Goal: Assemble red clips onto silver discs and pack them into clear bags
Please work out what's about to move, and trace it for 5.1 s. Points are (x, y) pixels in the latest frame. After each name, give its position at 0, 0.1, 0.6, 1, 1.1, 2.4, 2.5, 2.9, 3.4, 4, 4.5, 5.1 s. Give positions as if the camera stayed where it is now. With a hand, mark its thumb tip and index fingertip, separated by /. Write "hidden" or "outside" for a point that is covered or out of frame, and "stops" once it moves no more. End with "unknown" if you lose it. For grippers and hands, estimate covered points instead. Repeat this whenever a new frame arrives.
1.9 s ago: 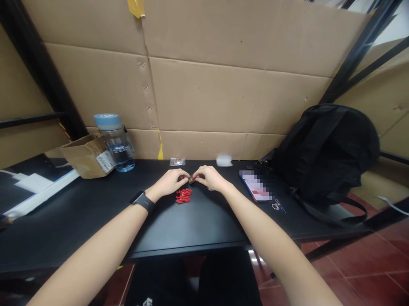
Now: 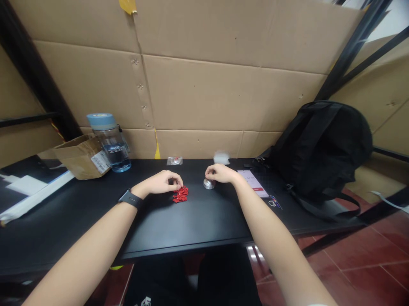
clear plastic bag: (174, 161) (174, 161) (174, 161) (175, 164) (177, 165) (189, 168) (190, 167) (187, 158) (189, 164) (181, 162) (184, 162) (220, 158)
left hand: (181, 188)/(182, 189) (182, 188)/(182, 188) (173, 170)/(173, 160) (174, 172)/(174, 167) (175, 173)/(175, 168) (185, 176)/(183, 168) (185, 176)/(183, 169) (182, 161)/(183, 158) (186, 166)/(182, 164) (184, 170)/(184, 154) (187, 170)/(191, 159) (180, 180)/(180, 180)
right hand: (207, 178)/(207, 178) (207, 177)/(207, 178) (206, 175)/(205, 176) (204, 173)/(202, 172) (203, 173)/(201, 172) (195, 161)/(193, 165) (196, 159)/(193, 162) (196, 154)/(193, 155) (196, 159)/(202, 153) (189, 181)/(185, 164) (188, 171)/(186, 172) (227, 162)/(221, 161)

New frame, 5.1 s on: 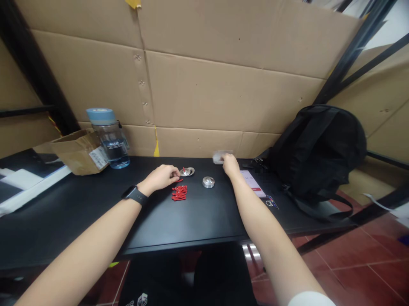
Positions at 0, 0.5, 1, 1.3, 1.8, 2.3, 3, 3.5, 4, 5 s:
silver disc: (185, 172) (185, 172) (185, 172) (185, 172) (185, 172) (184, 173) (190, 169) (192, 171) (207, 180) hidden
left hand: (180, 178)/(180, 179) (178, 179)/(177, 182) (181, 180)/(178, 184) (183, 187)/(182, 190) (184, 183)/(181, 187) (174, 175)/(175, 178) (186, 169)/(184, 169) (182, 177)/(185, 177) (175, 189)/(179, 192) (180, 174)/(183, 175)
right hand: (227, 162)/(220, 161) (218, 163)/(217, 156) (221, 161)/(217, 155) (221, 162)/(217, 156) (221, 159)/(220, 159) (188, 175)/(181, 176) (185, 177)/(183, 165) (189, 181)/(185, 167) (211, 185)/(207, 176) (194, 176)/(188, 174)

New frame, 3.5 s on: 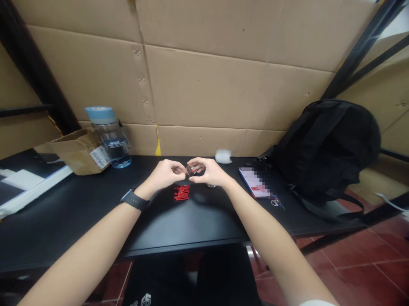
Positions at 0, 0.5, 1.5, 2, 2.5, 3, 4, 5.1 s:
silver disc: (194, 171) (210, 179) hidden hidden hidden hidden hidden hidden
silver disc: (193, 170) (193, 170) (189, 172) (191, 173) (191, 177) (212, 177) hidden hidden
left hand: (184, 177)/(187, 176) (177, 189)/(181, 192) (181, 173)/(185, 175) (188, 175)/(188, 175) (186, 178)/(184, 180) (181, 184)/(182, 186) (183, 179)/(181, 183) (181, 179)/(179, 182)
right hand: (192, 181)/(187, 167) (214, 185)/(209, 175) (196, 175)/(190, 173) (189, 175)/(185, 175) (190, 177)/(188, 179) (210, 171)/(209, 175) (209, 189)/(206, 179) (212, 186)/(205, 176)

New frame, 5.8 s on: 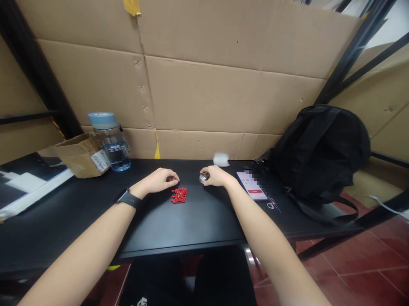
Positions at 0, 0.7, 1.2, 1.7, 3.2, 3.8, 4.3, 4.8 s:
small red clip: hidden hidden hidden hidden hidden hidden (179, 187) (182, 178)
left hand: (178, 182)/(178, 182) (175, 178)/(174, 170) (175, 179)/(174, 170) (173, 181)/(174, 172) (172, 183)/(174, 177) (181, 190)/(180, 190) (180, 190)/(181, 190) (181, 180)/(180, 181)
right hand: (205, 184)/(200, 175) (200, 178)/(207, 169) (199, 178)/(207, 169) (200, 179)/(206, 170) (182, 183)/(183, 173) (201, 174)/(200, 171) (200, 172)/(202, 165) (197, 174)/(199, 166)

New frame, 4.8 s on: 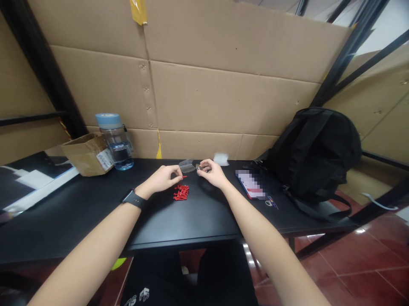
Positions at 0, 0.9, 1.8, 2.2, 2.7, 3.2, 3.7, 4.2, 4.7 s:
silver disc: (201, 167) (190, 169) (194, 173) (198, 183) stops
silver disc: hidden hidden hidden (200, 170) (201, 171) (202, 167) (198, 169) (193, 169) (192, 168)
small red clip: (184, 177) (186, 168) (192, 175) (196, 177) (201, 179) (201, 179) hidden hidden hidden
left hand: (183, 178)/(182, 180) (185, 169)/(186, 171) (192, 177)/(193, 175) (187, 188)/(185, 188) (187, 188)/(186, 190) (186, 175)/(188, 174) (186, 170)/(186, 172) stops
right hand: (198, 172)/(200, 165) (186, 176)/(190, 166) (194, 170)/(194, 174) (200, 175)/(202, 178) (201, 172)/(203, 170) (201, 169)/(202, 166) (193, 172)/(196, 165) (188, 176)/(192, 166) (187, 174)/(191, 166)

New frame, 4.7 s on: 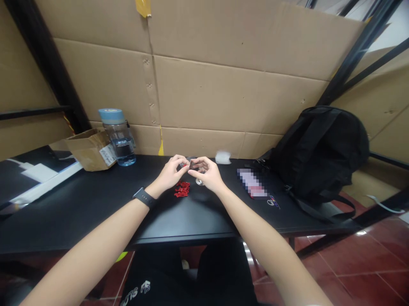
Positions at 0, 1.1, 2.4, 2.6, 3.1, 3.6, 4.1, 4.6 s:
clear plastic bag: (190, 161) (190, 161) (190, 161) (190, 161) (190, 161) (190, 161) (190, 161) (182, 163)
silver disc: (194, 166) (194, 170) (195, 171) (194, 172) (195, 170) (202, 169) (207, 165) (195, 167)
small red clip: (190, 165) (193, 171) (192, 170) (192, 171) (192, 170) (197, 169) (202, 166) (194, 167)
left hand: (189, 167)/(189, 168) (193, 174)/(192, 173) (191, 170)/(191, 171) (191, 170)/(191, 171) (192, 170)/(190, 170) (195, 178)/(199, 168) (187, 175)/(188, 170) (179, 174)/(183, 175)
right hand: (189, 172)/(193, 163) (196, 168)/(195, 171) (194, 169)/(196, 168) (194, 170)/(193, 163) (191, 179)/(191, 163) (196, 175)/(196, 161) (202, 171)/(204, 163) (191, 173)/(192, 169)

